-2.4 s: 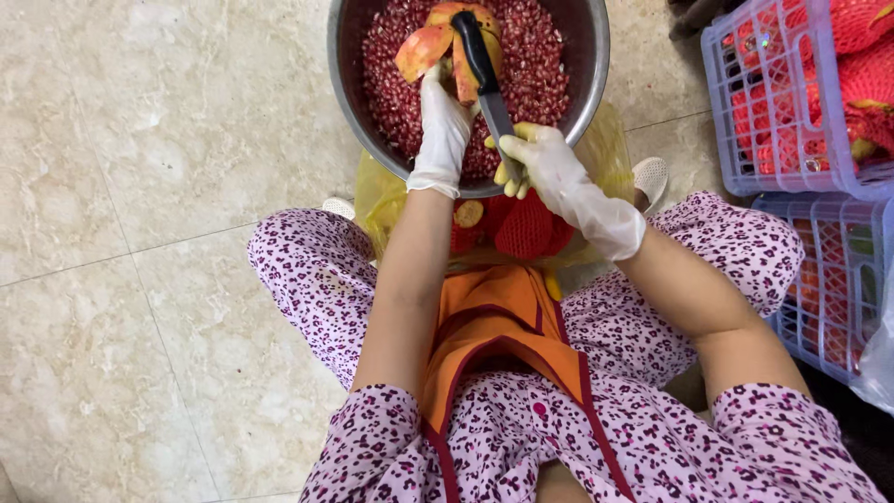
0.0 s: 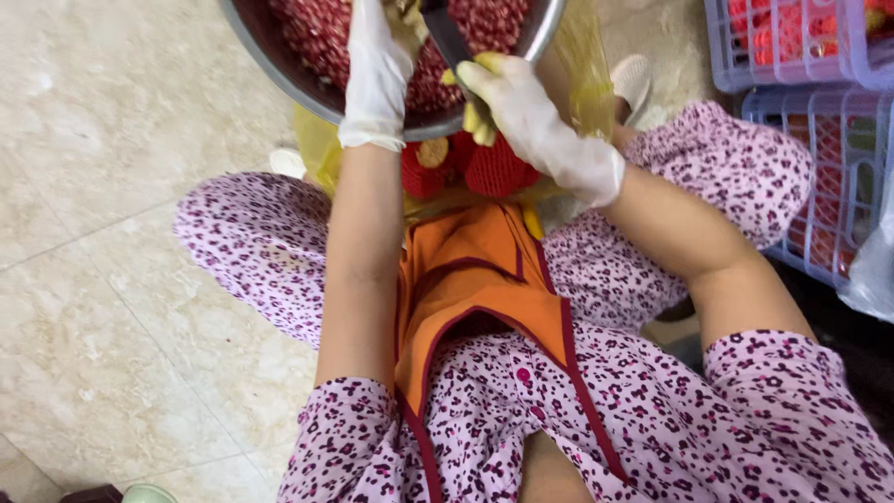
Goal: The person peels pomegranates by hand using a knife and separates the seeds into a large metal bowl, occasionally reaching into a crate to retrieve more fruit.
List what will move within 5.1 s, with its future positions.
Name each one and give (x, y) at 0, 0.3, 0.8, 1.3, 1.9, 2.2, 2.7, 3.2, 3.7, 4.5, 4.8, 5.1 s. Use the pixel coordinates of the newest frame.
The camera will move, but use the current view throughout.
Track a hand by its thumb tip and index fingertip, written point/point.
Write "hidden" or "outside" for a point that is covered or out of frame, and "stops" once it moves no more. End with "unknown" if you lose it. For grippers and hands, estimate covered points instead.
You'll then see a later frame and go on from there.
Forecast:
black-handled knife: (444, 31) outside outside outside (435, 1) outside outside outside outside outside outside outside
right hand: (476, 44)/(458, 61) (478, 26)/(462, 40) (480, 11)/(461, 26) (465, 38)/(451, 57) (471, 37)/(452, 55) (471, 38)/(452, 60) (478, 34)/(458, 51) (481, 16)/(462, 35) (476, 14)/(460, 32) (485, 4)/(467, 22) (467, 20)/(452, 42) (475, 31)/(461, 42)

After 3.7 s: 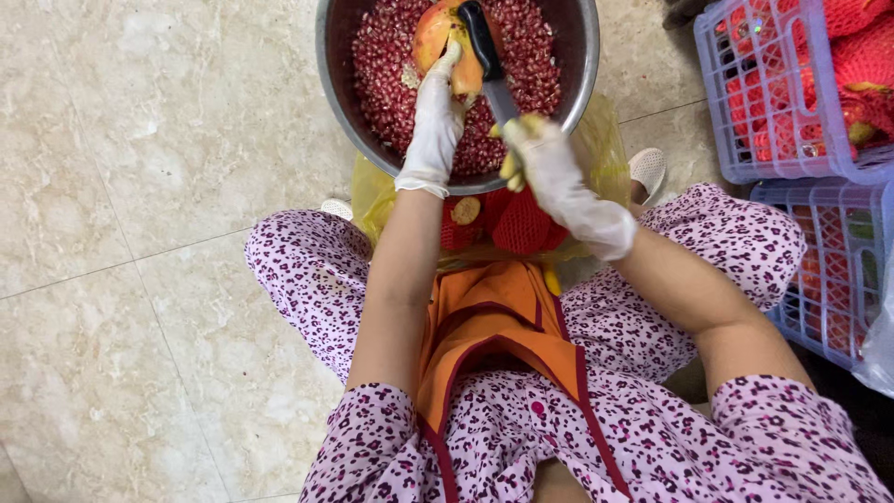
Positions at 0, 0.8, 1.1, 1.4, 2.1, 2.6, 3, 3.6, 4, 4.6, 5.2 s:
split pomegranate: (454, 45) (459, 44) (456, 54) (464, 46) (476, 45) (478, 31) (478, 38) (475, 33) (476, 29) (472, 43) (458, 35)
black-handled knife: (494, 80) (509, 64) (490, 76) (536, 70) (480, 99) (548, 66) (493, 95) (496, 81) (546, 27) (544, 29) (512, 58)
left hand: (446, 43)/(455, 39) (429, 43)/(445, 30) (444, 54)/(456, 45) (442, 46)/(458, 39) (449, 46)/(466, 40) (457, 40)/(471, 35) (459, 39)/(473, 29) (460, 40)/(478, 24) (453, 37)/(472, 26) (455, 34)/(461, 29) (460, 66)/(457, 25)
right hand: (518, 113)/(503, 124) (526, 107)/(510, 117) (509, 117)/(495, 131) (519, 125)/(505, 132) (503, 143)/(493, 153) (519, 135)/(503, 142) (509, 138)/(496, 146) (518, 122)/(504, 134) (528, 111)/(511, 121) (533, 101)/(515, 113) (525, 108)/(510, 122)

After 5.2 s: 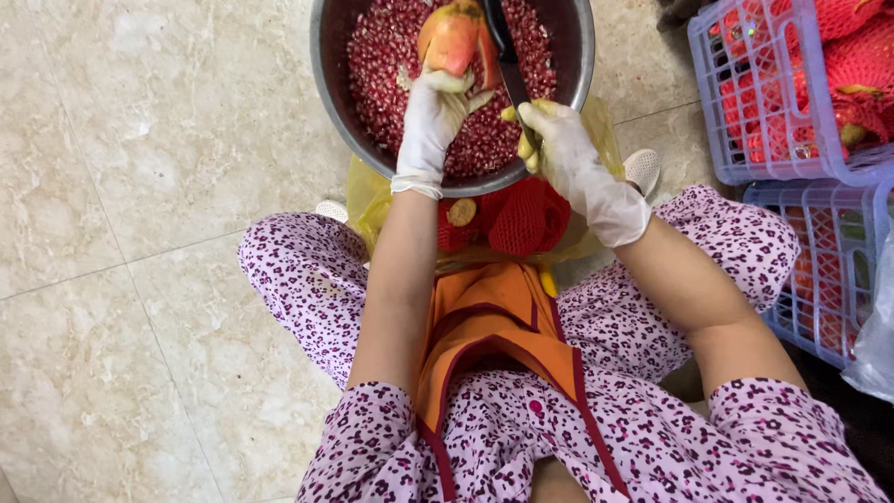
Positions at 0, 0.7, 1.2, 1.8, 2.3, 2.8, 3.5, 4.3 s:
split pomegranate: (455, 39) (453, 50) (468, 50) (471, 48) (471, 37) (464, 47) (477, 39) (472, 45)
black-handled knife: (508, 61) (488, 86) (484, 99) (487, 97) (541, 41) (509, 78) (537, 66) (554, 36)
left hand: (457, 70)/(454, 29) (440, 54)/(453, 44) (445, 52)/(461, 45) (450, 41)/(467, 34) (452, 52)/(467, 36) (459, 57)/(471, 47) (470, 53)/(468, 60) (461, 51)/(461, 53)
right hand: (523, 111)/(508, 125) (509, 134)/(494, 141) (504, 144)/(493, 152) (507, 145)/(497, 152) (520, 133)/(506, 135) (519, 132)/(504, 139) (526, 127)/(510, 137) (531, 113)/(516, 124)

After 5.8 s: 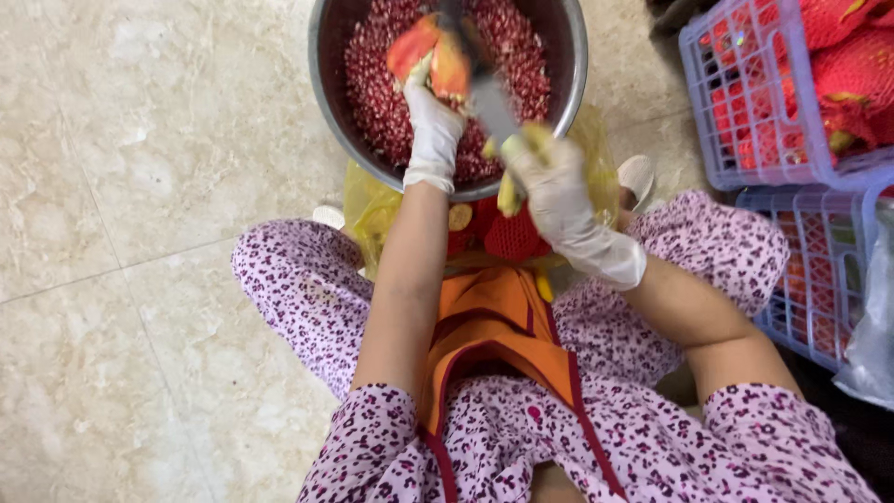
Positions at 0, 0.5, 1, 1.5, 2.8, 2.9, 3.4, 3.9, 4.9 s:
split pomegranate: (437, 56) (461, 47) (462, 41) (453, 47) (472, 71) (471, 72) (471, 54) (445, 52) (471, 92)
black-handled knife: (483, 80) (475, 102) (536, 60) (501, 74) (509, 91) (512, 92) (554, 34) (499, 83) (569, 137)
left hand: (424, 54)/(442, 44) (437, 42)/(447, 36) (446, 50)/(453, 38) (454, 66)/(458, 59) (442, 97)/(446, 30) (445, 87)/(451, 14) (461, 55)/(427, 6) (430, 50)/(402, 14) (447, 111)/(449, 101)
right hand: (503, 139)/(488, 150) (504, 139)/(490, 152) (514, 134)/(496, 148) (518, 133)/(503, 145) (527, 133)/(513, 149) (534, 130)/(519, 145) (546, 111)/(527, 123) (533, 120)/(519, 133) (515, 117)/(525, 113)

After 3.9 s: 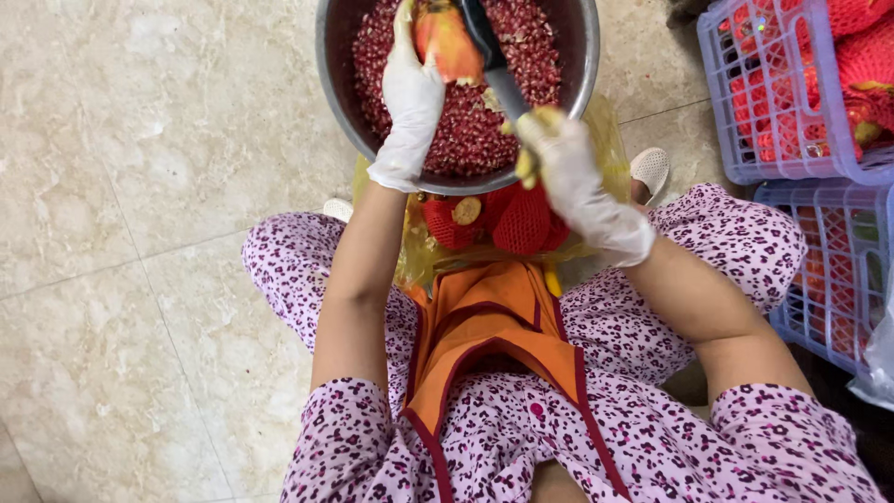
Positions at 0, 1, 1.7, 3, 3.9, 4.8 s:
split pomegranate: (447, 39) (474, 80) (450, 86) (455, 83) (480, 94) (485, 100)
black-handled knife: (497, 68) (570, 124) (584, 89) (560, 90) (586, 79) (584, 56)
left hand: (432, 37)/(403, 1) (450, 100)/(452, 90) (431, 105)/(447, 107) (436, 108)/(432, 98) (465, 131)/(473, 123) (466, 140)/(472, 126)
right hand: (532, 106)/(518, 120) (515, 104)/(525, 99) (510, 84)/(519, 81) (495, 111)/(500, 89) (517, 65)/(519, 54) (524, 63)/(527, 54)

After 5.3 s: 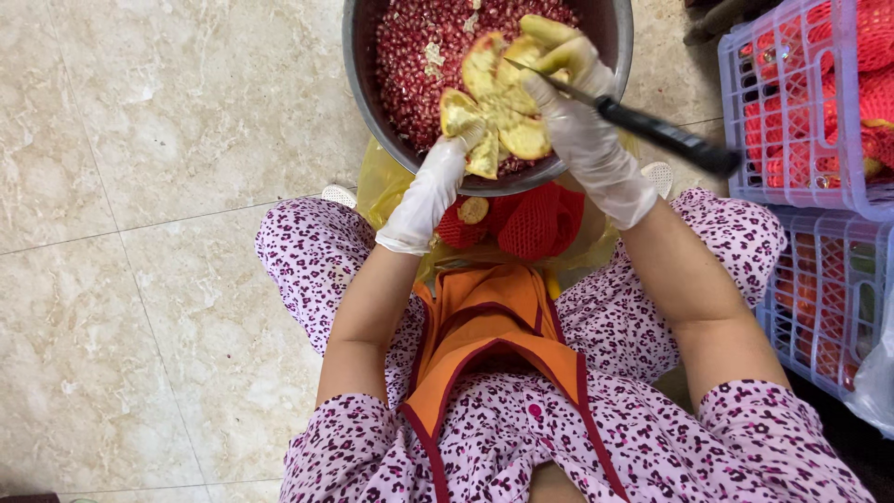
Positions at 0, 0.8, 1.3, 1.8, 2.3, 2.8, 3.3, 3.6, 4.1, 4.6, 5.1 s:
split pomegranate: (496, 103) (518, 105) (499, 110) (462, 53) (448, 57) (462, 58) (476, 59) (449, 60) (465, 215) (415, 186) (415, 186)
black-handled knife: (603, 106) (638, 45) (611, 42) (593, 108) (574, 87) (572, 84) (569, 90) (605, 71) (658, 80) (609, 126) (595, 137)
left hand: (480, 123)/(493, 122) (481, 147)/(487, 95) (475, 129)/(481, 111) (436, 78)/(459, 67) (440, 76)/(464, 68) (438, 99)/(454, 72) (453, 113)/(461, 81) (425, 89)/(444, 68) (444, 217)/(468, 218) (447, 137)/(448, 121) (428, 39)/(426, 33)
right hand: (527, 67)/(540, 55) (548, 38)/(550, 30) (553, 37)/(556, 23) (506, 108)/(515, 103) (496, 111)/(504, 105) (497, 118)/(503, 108) (500, 106)/(510, 101) (534, 81)/(543, 81) (596, 60)/(588, 39) (595, 71)/(578, 42) (570, 106)/(592, 32)

